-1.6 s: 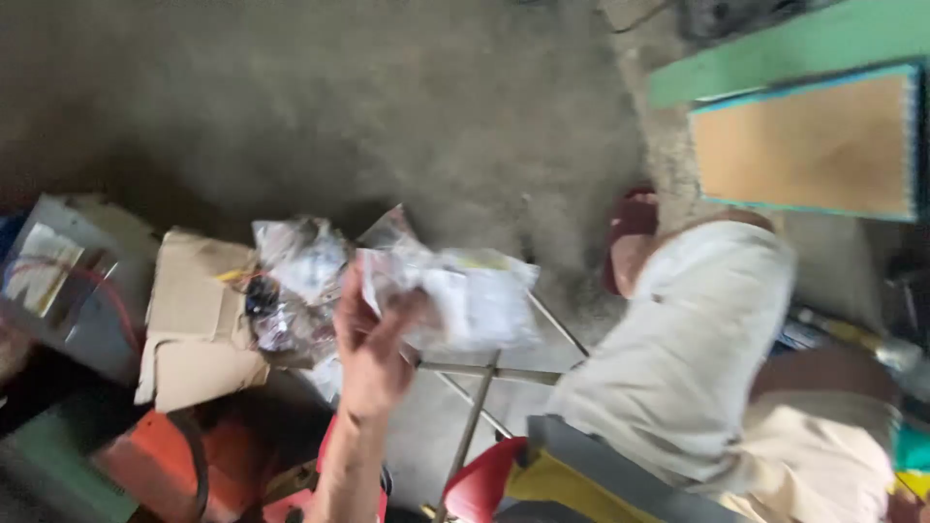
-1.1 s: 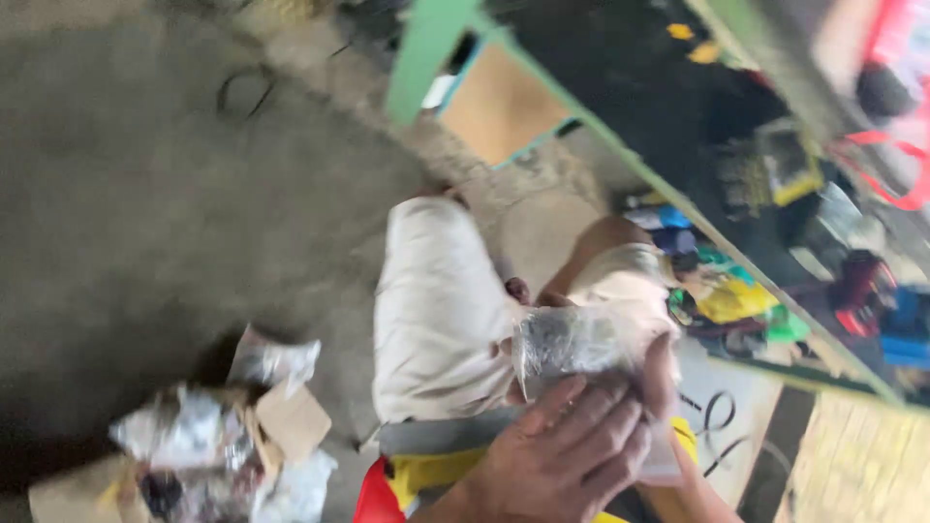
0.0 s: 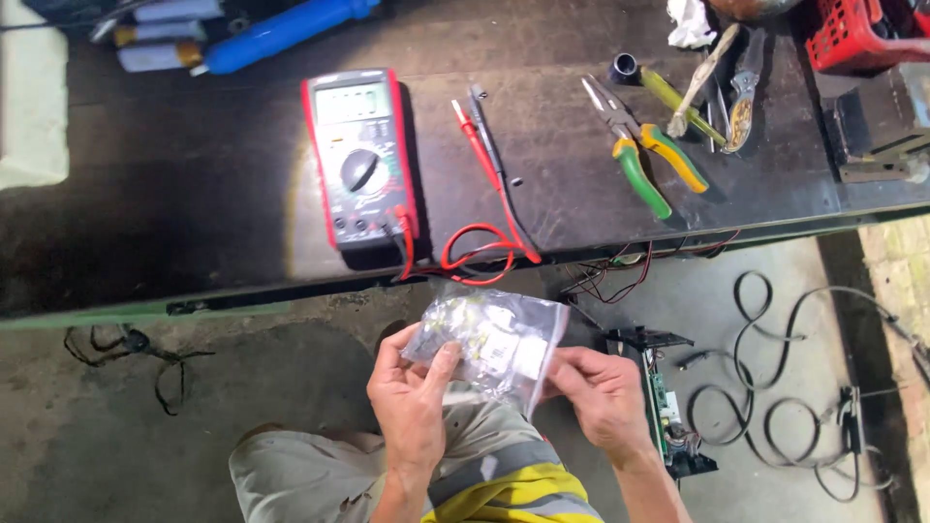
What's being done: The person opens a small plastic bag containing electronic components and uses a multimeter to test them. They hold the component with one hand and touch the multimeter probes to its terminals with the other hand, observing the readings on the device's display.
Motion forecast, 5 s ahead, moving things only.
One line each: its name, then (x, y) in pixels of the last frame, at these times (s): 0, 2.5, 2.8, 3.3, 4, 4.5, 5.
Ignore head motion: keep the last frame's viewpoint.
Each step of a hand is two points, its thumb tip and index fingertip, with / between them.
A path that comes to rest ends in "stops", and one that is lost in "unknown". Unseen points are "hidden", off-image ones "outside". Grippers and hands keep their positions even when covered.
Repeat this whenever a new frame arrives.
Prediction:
large clear zip bag of components: (487, 346) (525, 301) (618, 344) (634, 297) (526, 161) (560, 170) (559, 155)
red and black multimeter: (360, 163) (360, 163) (360, 163) (391, 194) (263, 236) stops
right hand: (552, 369)/(536, 359) (519, 316)/(518, 310) (630, 375)/(632, 380) (719, 282)/(723, 248) (560, 219)/(567, 206) (617, 225)/(607, 235) (612, 193)/(603, 202)

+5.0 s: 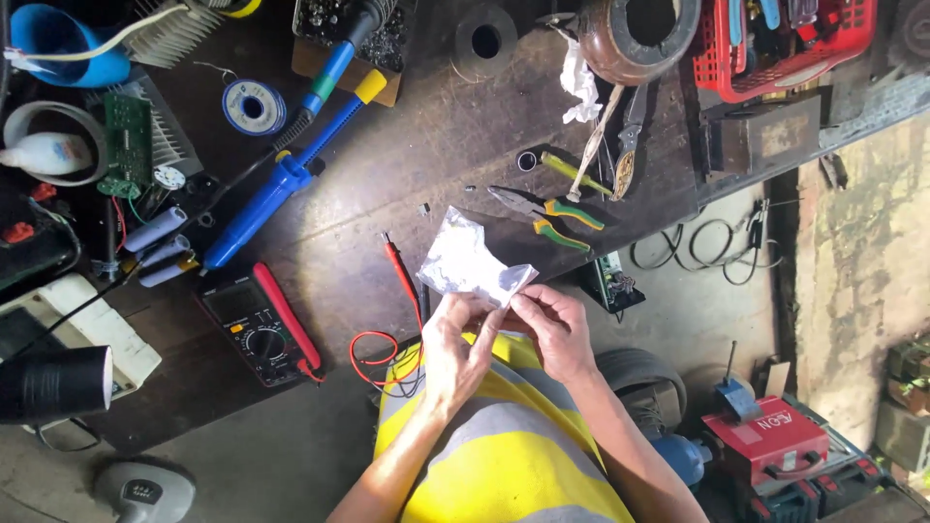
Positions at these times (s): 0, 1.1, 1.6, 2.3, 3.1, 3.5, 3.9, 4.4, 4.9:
large clear zip bag of components: (471, 264) (457, 276) (452, 272) (445, 273) (443, 272) (443, 272) (450, 278) (451, 276) (462, 287)
left hand: (502, 313)/(499, 313) (469, 315)/(474, 324) (471, 330)/(466, 324) (469, 326)/(456, 317) (469, 328)/(455, 316) (472, 332)/(457, 321) (463, 321)/(456, 320) (471, 327)/(475, 331) (443, 303)/(448, 308)
right hand: (512, 297)/(507, 303) (478, 316)/(476, 322) (482, 319)/(480, 325) (477, 319)/(479, 314) (479, 321)/(472, 319) (474, 319)/(476, 313) (488, 316)/(486, 316) (481, 322)/(477, 323) (501, 323)/(496, 328)

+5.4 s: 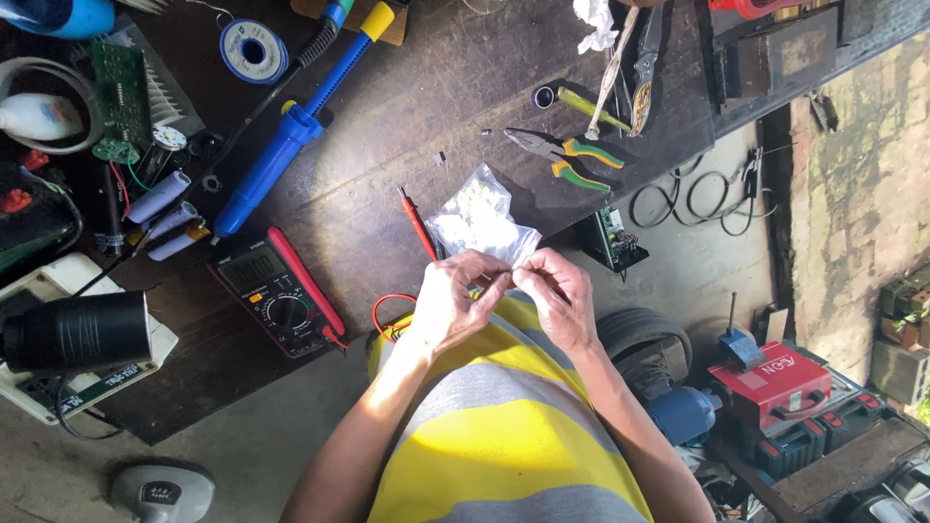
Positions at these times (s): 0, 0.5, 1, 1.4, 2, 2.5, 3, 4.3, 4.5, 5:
large clear zip bag of components: (481, 224) (477, 227) (478, 232) (494, 235) (498, 235) (495, 234) (502, 234) (510, 232) (508, 241) (487, 236)
small clear bag of dark components: hidden hidden hidden hidden hidden hidden hidden (616, 240) (607, 247) (417, 260)
left hand: (510, 280)/(513, 271) (500, 277)/(504, 275) (465, 259)/(469, 262) (534, 295)/(538, 283) (449, 246)/(450, 231) (452, 244)/(451, 244) (450, 242)/(454, 244) (445, 241)/(445, 236) (448, 244)/(444, 230) (405, 273)/(400, 263)
right hand: (518, 273)/(517, 279) (508, 273)/(509, 282) (532, 271)/(526, 277) (519, 274)/(526, 259) (488, 255)/(510, 239) (478, 244)/(509, 214) (500, 251)/(512, 237) (643, 239)/(642, 236) (634, 231)/(631, 224) (413, 259)/(419, 220)

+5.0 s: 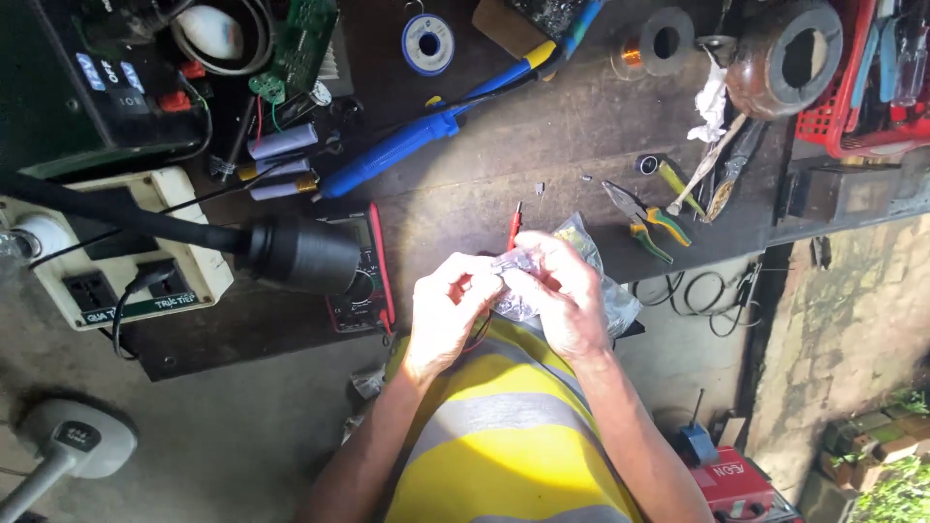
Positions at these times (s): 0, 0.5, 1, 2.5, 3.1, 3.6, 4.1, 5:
small clear bag of dark components: (513, 273) (502, 273) (499, 266) (487, 264) (490, 274) (493, 295) (483, 300) (483, 289)
left hand: (501, 282)/(497, 272) (496, 289)/(484, 267) (493, 280)/(488, 264) (471, 275)/(458, 268) (482, 294)/(482, 264) (480, 302)/(485, 294) (471, 300)/(463, 289) (478, 297)/(479, 289)
right hand: (509, 272)/(523, 237) (507, 260)/(509, 241) (507, 259)/(506, 237) (514, 274)/(508, 272) (522, 290)/(517, 269) (514, 276)/(506, 286) (491, 302)/(507, 270) (492, 308)/(505, 275)

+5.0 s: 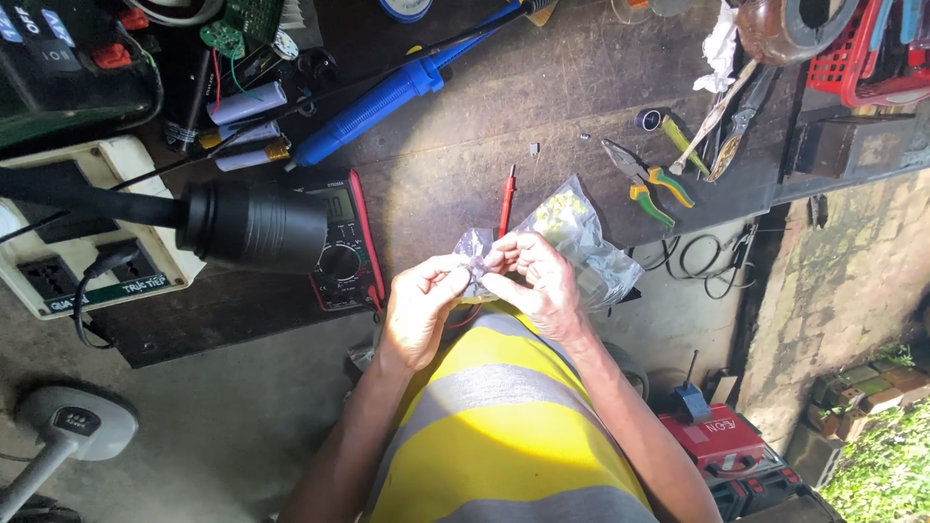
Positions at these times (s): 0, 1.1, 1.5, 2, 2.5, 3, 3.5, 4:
left hand: (470, 270)/(471, 261) (487, 283)/(479, 279) (478, 283)/(474, 266) (471, 283)/(472, 275) (468, 274)/(466, 269) (476, 276)/(472, 267) (467, 273)/(466, 272) (479, 281)/(477, 278)
right hand: (485, 281)/(498, 245) (498, 257)/(495, 262) (522, 233)/(517, 233) (491, 258)/(487, 260) (473, 285)/(475, 266) (477, 267)/(476, 254) (477, 264)/(474, 261) (472, 263)/(471, 262)

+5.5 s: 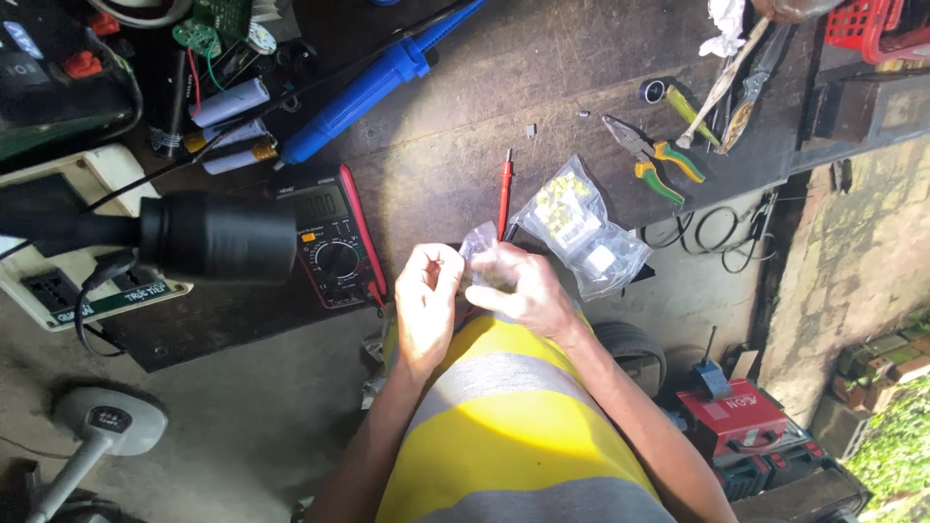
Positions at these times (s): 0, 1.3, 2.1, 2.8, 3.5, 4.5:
small clear bag of dark components: (481, 256) (478, 240) (483, 237) (488, 239) (481, 251) (492, 285)
left hand: (456, 256)/(459, 260) (490, 273)/(481, 253) (483, 264)/(490, 265) (488, 265)/(493, 267) (474, 264)/(479, 273) (489, 280)/(475, 245)
right hand: (471, 293)/(474, 265) (488, 255)/(483, 255) (495, 253)/(491, 253) (497, 257)/(497, 260) (515, 261)/(514, 269) (509, 260)/(525, 235)

